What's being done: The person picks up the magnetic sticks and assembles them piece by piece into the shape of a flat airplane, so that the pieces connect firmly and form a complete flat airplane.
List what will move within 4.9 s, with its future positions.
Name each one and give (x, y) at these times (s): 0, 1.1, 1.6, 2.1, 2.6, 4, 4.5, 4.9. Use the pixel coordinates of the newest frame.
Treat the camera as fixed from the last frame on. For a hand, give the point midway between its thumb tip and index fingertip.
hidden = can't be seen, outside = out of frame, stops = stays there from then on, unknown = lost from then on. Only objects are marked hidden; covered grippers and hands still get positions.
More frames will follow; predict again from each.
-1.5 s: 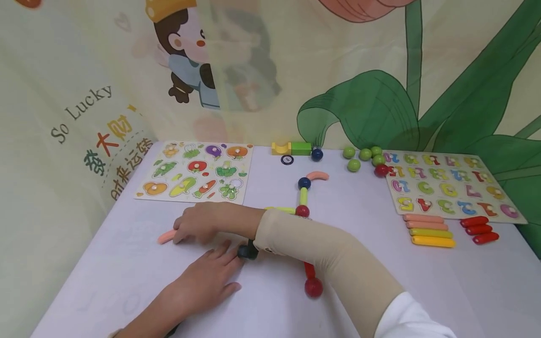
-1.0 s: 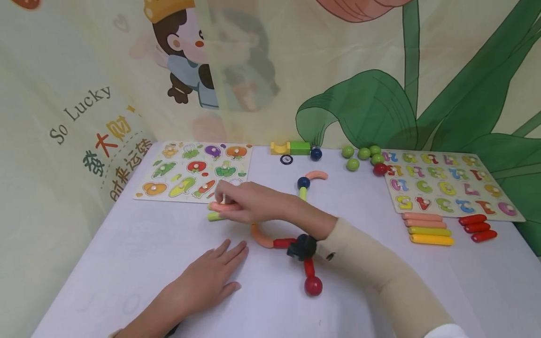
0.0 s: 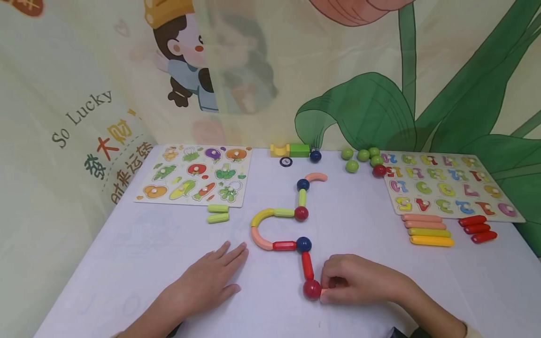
pink curved magnetic stick: (325, 292) (322, 282) (322, 282) (322, 282) (322, 282) (322, 282) (308, 287) (310, 289)
magnetic stick-and-ball airplane assembly: (292, 225) (288, 218) (283, 214) (292, 214) stops
pink curved magnetic stick: (316, 177) (301, 165) (302, 165) (299, 165) hidden (307, 171) stops
left hand: (243, 272) (259, 250) (255, 242) (288, 216) (294, 212) (295, 218) (300, 257) (301, 255)
right hand: (320, 294) (287, 203) (285, 199) (300, 175) (294, 170) (310, 241) (306, 294) (310, 298)

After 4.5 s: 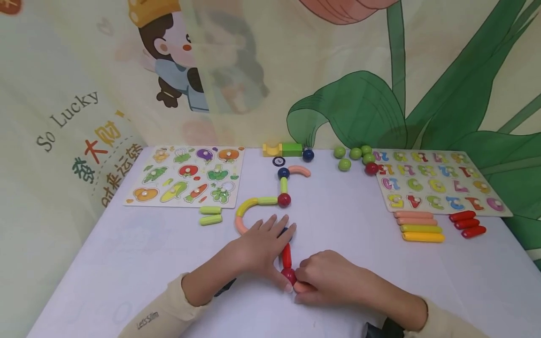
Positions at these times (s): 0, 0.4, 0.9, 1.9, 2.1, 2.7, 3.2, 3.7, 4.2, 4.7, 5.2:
pink curved magnetic stick: (302, 287) (304, 289) (312, 292) (312, 292) (312, 292) (312, 292) (312, 292) (312, 292) (312, 292) (311, 293) (314, 277)
green magnetic ball: (344, 164) (344, 164) (344, 164) (344, 164) (344, 164) (330, 169) (310, 167) stops
green magnetic ball: (339, 152) (339, 152) (339, 152) (339, 152) (339, 152) (339, 152) (339, 152) (338, 152) (334, 197) (323, 282) (337, 266)
right hand: (300, 295) (304, 298) (306, 247) (305, 167) (310, 166) (322, 170) (300, 167) (332, 151) (323, 204) (314, 300) (319, 281)

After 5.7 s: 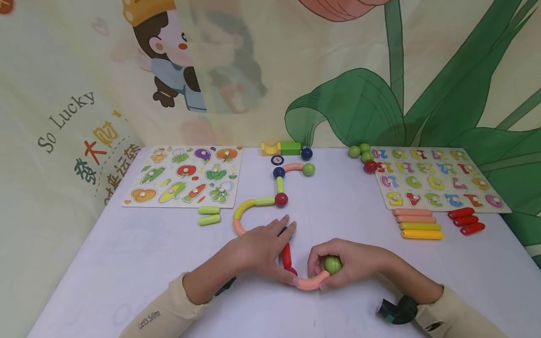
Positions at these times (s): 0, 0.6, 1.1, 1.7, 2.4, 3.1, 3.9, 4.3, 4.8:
pink curved magnetic stick: (313, 283) (308, 296) (311, 290) stops
green magnetic ball: (332, 265) (331, 278) stops
long yellow magnetic stick: (422, 235) (422, 235) (422, 235) (422, 235) (371, 245) (329, 244) (327, 251) stops
long yellow-green magnetic stick: (419, 226) (419, 226) (419, 226) (419, 226) (419, 226) (419, 226) (390, 252) (320, 199) (311, 187)
right hand: (316, 282) (314, 298) (317, 294) (352, 243) (363, 242) (326, 235) (381, 245) (321, 196) (312, 183)

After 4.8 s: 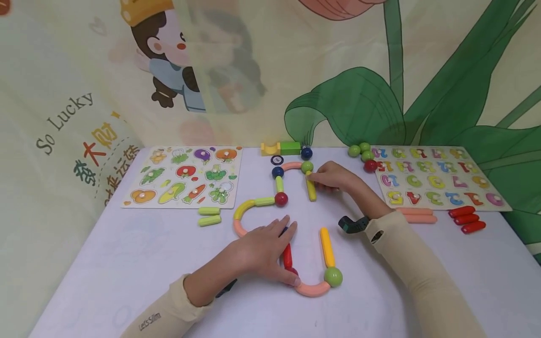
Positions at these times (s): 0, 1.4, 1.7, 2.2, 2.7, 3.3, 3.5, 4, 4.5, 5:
short light-green magnetic stick: (209, 211) (208, 213) (255, 197) (293, 198) hidden hidden hidden (299, 199) stops
short light-green magnetic stick: (209, 221) (209, 221) (209, 221) (209, 221) (209, 221) (248, 221) (290, 221) (300, 232) (305, 231) (305, 231)
right hand: (312, 183) (207, 215) (249, 201) (289, 199) (220, 220) (249, 227) (285, 229) (296, 238) (319, 175) (310, 158)

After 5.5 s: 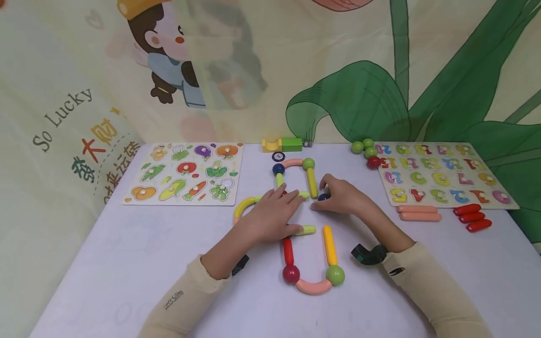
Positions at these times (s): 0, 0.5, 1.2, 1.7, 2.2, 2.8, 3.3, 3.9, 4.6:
long yellow magnetic stick: (330, 245) (330, 245) (330, 245) (330, 245) (330, 245) (330, 245) (332, 261) (327, 259) (327, 259)
red magnetic ball: (373, 162) (373, 162) (373, 162) (375, 161) (354, 183) (325, 211) (328, 226) (323, 229) (323, 229)
long pink magnetic stick: (417, 209) (417, 209) (417, 209) (417, 209) (417, 209) (417, 209) (417, 209) (417, 209) (405, 211)
left hand: (302, 217) (301, 220) (301, 216) (313, 242) (337, 297) (298, 236) (296, 234) (299, 234) (306, 226)
right hand: (316, 197) (303, 199) (303, 197) (364, 156) (363, 185) (316, 225) (316, 233) (334, 220) (401, 212)

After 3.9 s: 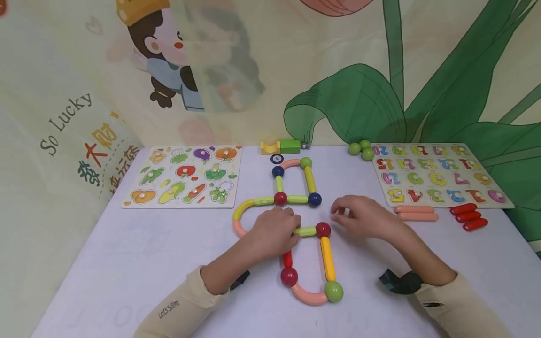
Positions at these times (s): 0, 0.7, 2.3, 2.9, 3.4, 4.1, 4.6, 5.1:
long pink magnetic stick: (414, 209) (401, 210) (336, 204) stops
long pink magnetic stick: (418, 217) (418, 217) (398, 221) (334, 225) (341, 220) stops
green magnetic ball: (354, 148) (354, 148) (354, 148) (354, 148) (354, 148) (349, 145) (369, 200) (362, 208)
right hand: (332, 220) (398, 212) (387, 226) (336, 228) (369, 199) (345, 154) (358, 206) (352, 213)

